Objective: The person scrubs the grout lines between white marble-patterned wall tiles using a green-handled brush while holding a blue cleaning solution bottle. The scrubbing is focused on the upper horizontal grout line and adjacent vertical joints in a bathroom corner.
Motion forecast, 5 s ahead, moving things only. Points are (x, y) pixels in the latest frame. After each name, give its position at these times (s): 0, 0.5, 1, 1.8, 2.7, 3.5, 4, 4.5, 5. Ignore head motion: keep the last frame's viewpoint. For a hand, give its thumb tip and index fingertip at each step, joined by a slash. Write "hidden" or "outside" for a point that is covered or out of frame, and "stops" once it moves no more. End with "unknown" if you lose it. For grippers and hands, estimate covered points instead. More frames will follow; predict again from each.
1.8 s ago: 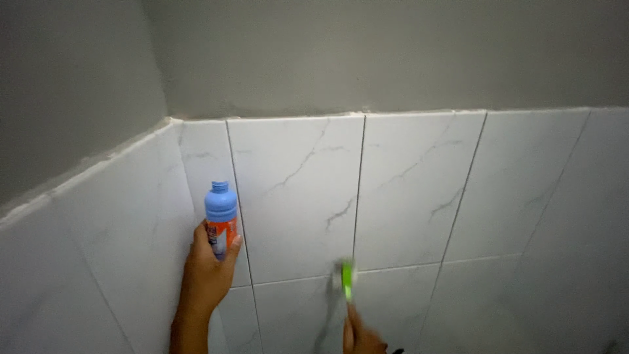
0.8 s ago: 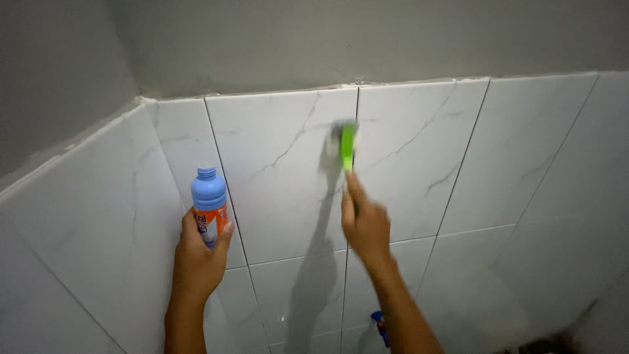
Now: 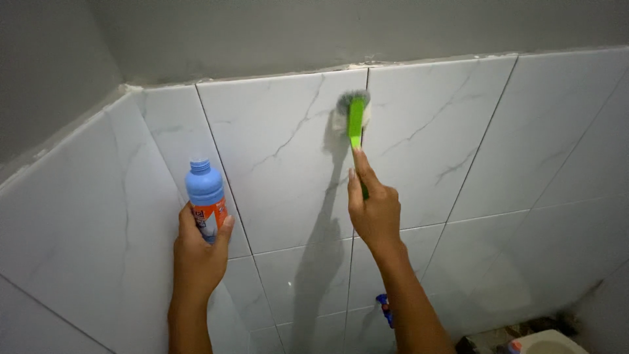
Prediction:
blue cleaner bottle with orange label: (207, 202) (206, 205) (211, 202) (216, 203) (225, 211) (225, 215) stops
green-handled scrub brush: (356, 138) (350, 255) (351, 230) (352, 248) (346, 279) (351, 226) (351, 283) (341, 201) (343, 184)
left hand: (230, 222)/(203, 202) (229, 224)/(204, 204) (237, 219)/(206, 203) (241, 224)/(214, 204) (243, 231)/(218, 207) (249, 231)/(218, 212) (247, 235)/(224, 212) (249, 231)/(220, 211) (248, 236)/(219, 214)
right hand: (354, 182)/(357, 154) (351, 284)/(354, 262) (353, 259)/(352, 239) (355, 278)/(355, 257) (350, 303)/(351, 280) (351, 253)/(351, 233) (353, 308)/(355, 287) (341, 233)/(340, 212) (342, 217)/(341, 193)

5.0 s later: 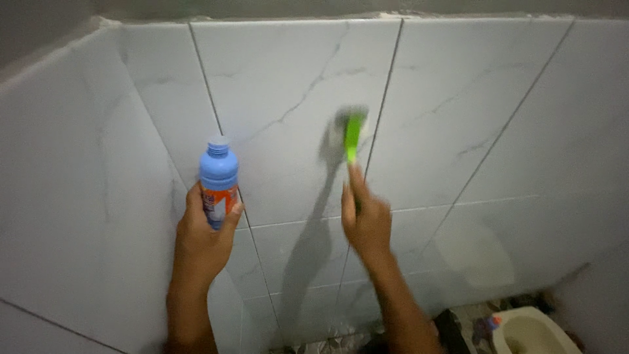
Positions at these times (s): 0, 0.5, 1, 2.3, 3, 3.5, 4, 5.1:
blue cleaner bottle with orange label: (219, 186) (216, 180) (216, 181) (202, 181) stops
green-handled scrub brush: (352, 154) (347, 249) (355, 184) (374, 105) (351, 104) (328, 226) (326, 227) (317, 129)
left hand: (242, 207)/(209, 180) (239, 205)/(210, 174) (238, 205)/(212, 175) (232, 197)/(202, 184) stops
right hand: (348, 191)/(349, 164) (346, 272)/(350, 251) (355, 217)/(356, 198) (363, 154)/(366, 120) (346, 152)/(346, 119) (328, 252)/(328, 228) (323, 258)/(327, 233) (315, 180)/(314, 147)

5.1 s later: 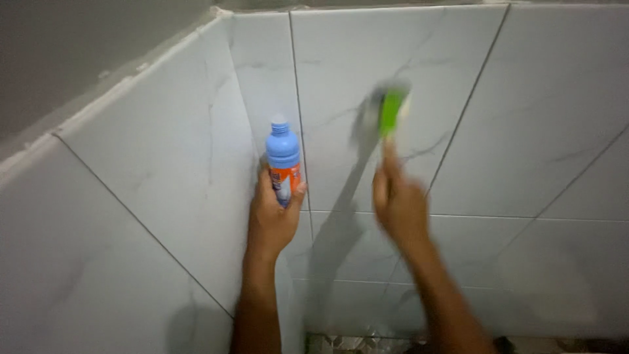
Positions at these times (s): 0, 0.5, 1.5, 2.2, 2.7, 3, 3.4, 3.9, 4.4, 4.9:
green-handled scrub brush: (387, 130) (353, 257) (368, 155) (339, 184) (317, 249) (320, 171) (316, 245) (325, 187) (322, 175) (323, 248)
left hand: (307, 186)/(281, 165) (302, 188)/(284, 168) (308, 188)/(284, 171) (307, 186)/(283, 170) (306, 186)/(282, 166) (305, 185)/(282, 171) (297, 187)/(279, 167) (302, 187)/(278, 169) (303, 186)/(280, 171) (298, 197)/(276, 169)
right hand: (379, 179)/(383, 147) (351, 284)/(357, 261) (361, 191)/(364, 162) (335, 216)/(337, 189) (316, 272)/(318, 247) (314, 206)/(317, 178) (314, 272)/(319, 247) (321, 220)/(324, 193) (316, 209)/(320, 184) (319, 272)/(323, 249)

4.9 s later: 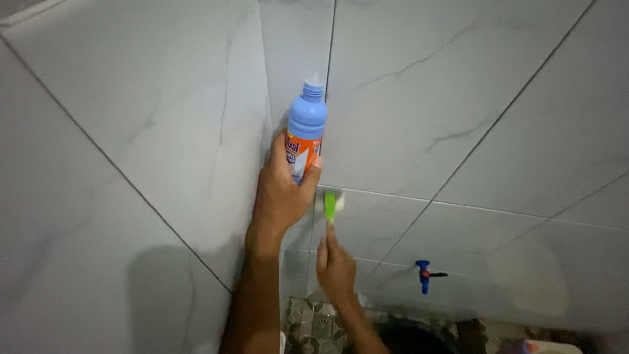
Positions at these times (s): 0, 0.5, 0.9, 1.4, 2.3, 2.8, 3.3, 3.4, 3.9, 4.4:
blue cleaner bottle with orange label: (305, 134) (327, 140) (336, 186) (333, 187) (291, 136) (289, 133) (286, 136) (287, 135) (289, 138) (289, 141)
green-handled scrub brush: (330, 219) (349, 209) (368, 197) (348, 226) (334, 165) (321, 226) (327, 164) (321, 210) (335, 123) (328, 185)
left hand: (316, 165)/(295, 131) (329, 176)/(314, 136) (331, 203)/(321, 183) (336, 196)/(322, 184) (307, 158)/(284, 131) (304, 158)/(280, 130) (307, 156)/(279, 132) (307, 157)/(278, 131) (310, 159)/(281, 133) (305, 162)/(279, 130)
right hand: (323, 243)/(331, 221) (343, 235)/(351, 212) (358, 226)/(368, 202) (341, 250)/(350, 228) (328, 201)/(341, 171) (319, 247)/(314, 261) (328, 197)/(313, 210) (321, 235)/(312, 248) (332, 161)/(315, 182) (326, 211)/(320, 226)

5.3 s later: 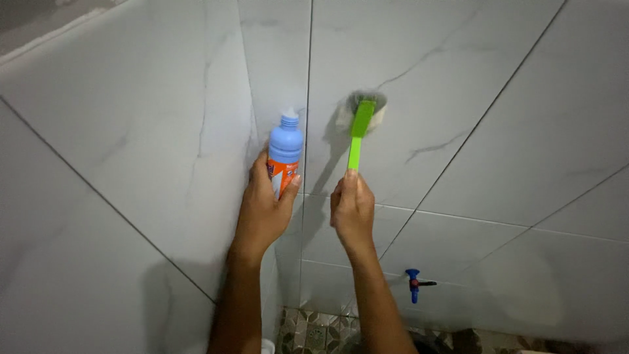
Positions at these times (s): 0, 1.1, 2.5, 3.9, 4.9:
blue cleaner bottle with orange label: (284, 159) (292, 146) (292, 154) stops
green-handled scrub brush: (357, 142) (354, 245) (365, 244) (399, 242) (424, 203)
left hand: (299, 179)/(272, 152) (311, 153)/(297, 139) (311, 159)/(299, 143) stops
right hand: (353, 178)/(335, 199) (354, 265)/(347, 282) (364, 265)/(357, 274) (392, 268)/(398, 248) (416, 230)/(422, 209)

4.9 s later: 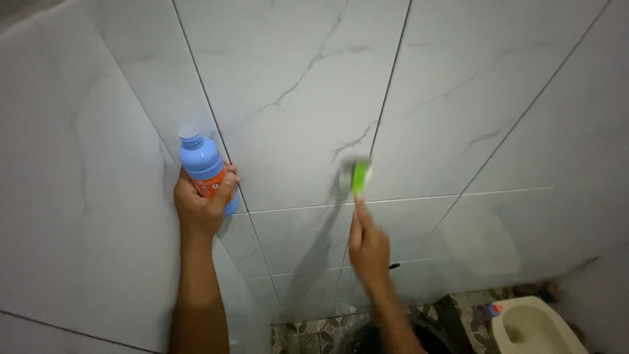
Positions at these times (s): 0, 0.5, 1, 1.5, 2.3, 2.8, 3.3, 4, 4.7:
green-handled scrub brush: (358, 193) (339, 253) (372, 197) (394, 187) (391, 206) (358, 218) (291, 230) (277, 230) (263, 229)
left hand: (232, 174)/(217, 164) (230, 173)/(213, 167) (227, 178)/(214, 172) (229, 183)/(216, 177) (233, 185)/(221, 180) (231, 182)/(220, 174) (233, 181)/(225, 176) (235, 181)/(222, 174) (230, 181)/(219, 175)
right hand: (356, 220)/(356, 199) (341, 274)/(341, 256) (362, 228)/(370, 209) (383, 214)/(392, 194) (379, 234)/(384, 216) (354, 248)/(356, 228) (299, 260)/(296, 240) (287, 260)/(281, 241) (273, 257)/(269, 239)

